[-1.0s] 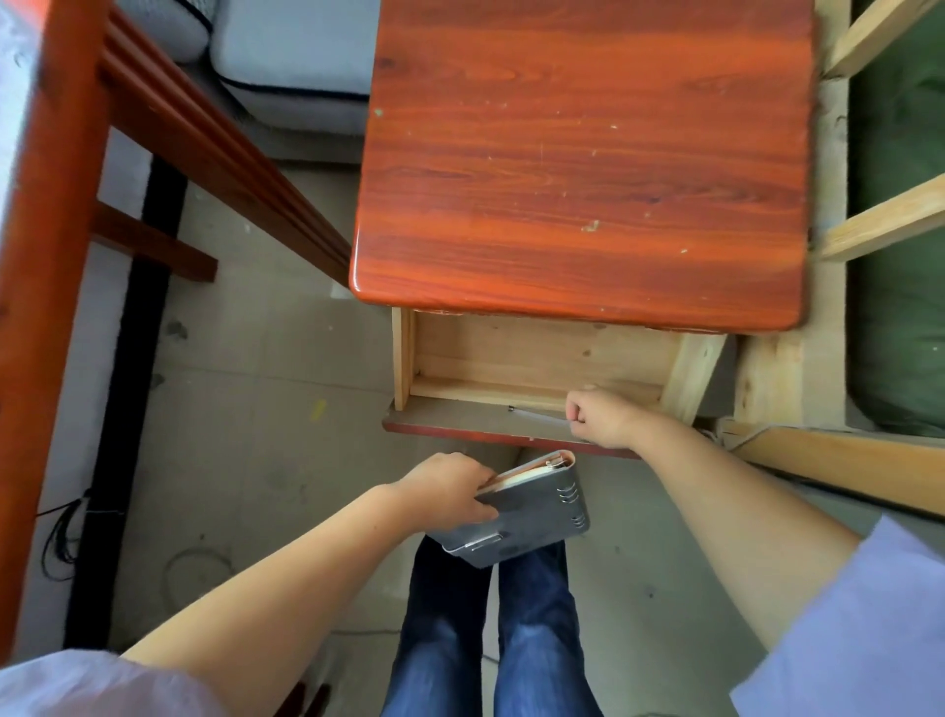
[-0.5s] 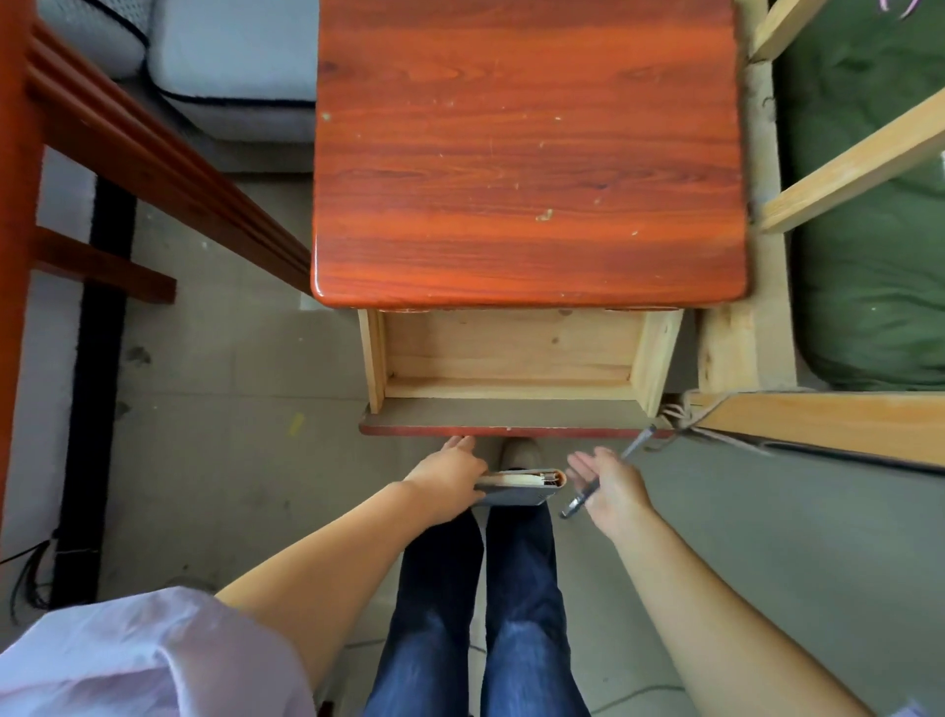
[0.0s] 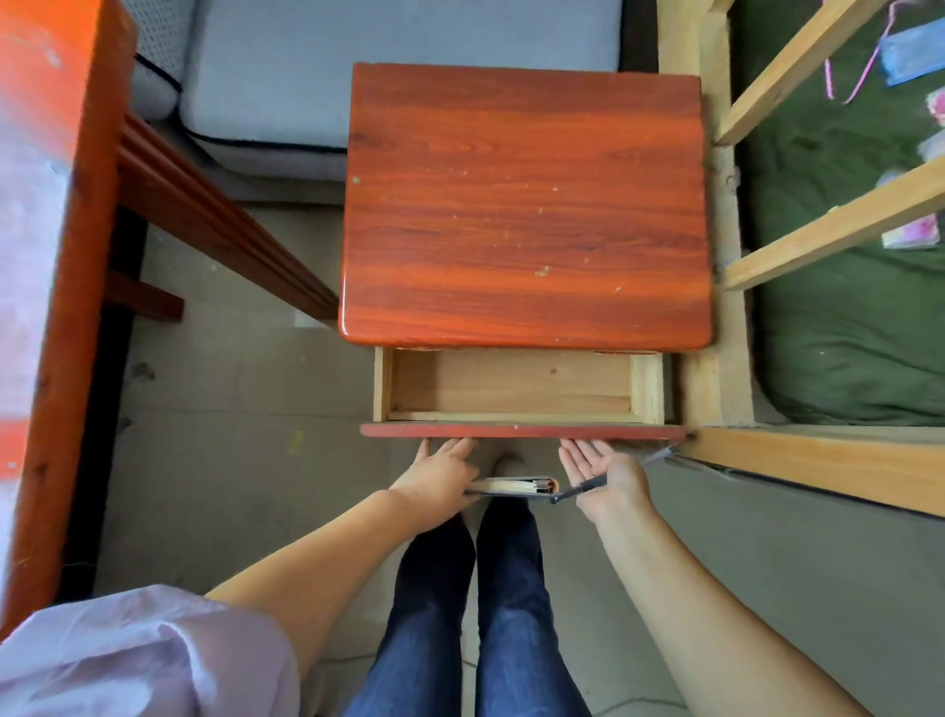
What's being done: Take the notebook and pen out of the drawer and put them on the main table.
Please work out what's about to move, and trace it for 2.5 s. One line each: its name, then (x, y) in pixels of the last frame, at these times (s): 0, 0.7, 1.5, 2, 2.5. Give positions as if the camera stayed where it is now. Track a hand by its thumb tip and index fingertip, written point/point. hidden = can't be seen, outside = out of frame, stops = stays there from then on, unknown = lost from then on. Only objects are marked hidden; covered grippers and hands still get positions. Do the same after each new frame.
gray ring-bound notebook: (506, 488) (486, 440) outside hidden outside
black and gray pen: (608, 476) (608, 365) outside outside outside
left hand: (476, 493)/(467, 485) (472, 431)/(453, 427) outside unknown
right hand: (590, 471)/(587, 443) (590, 354)/(570, 355) outside unknown

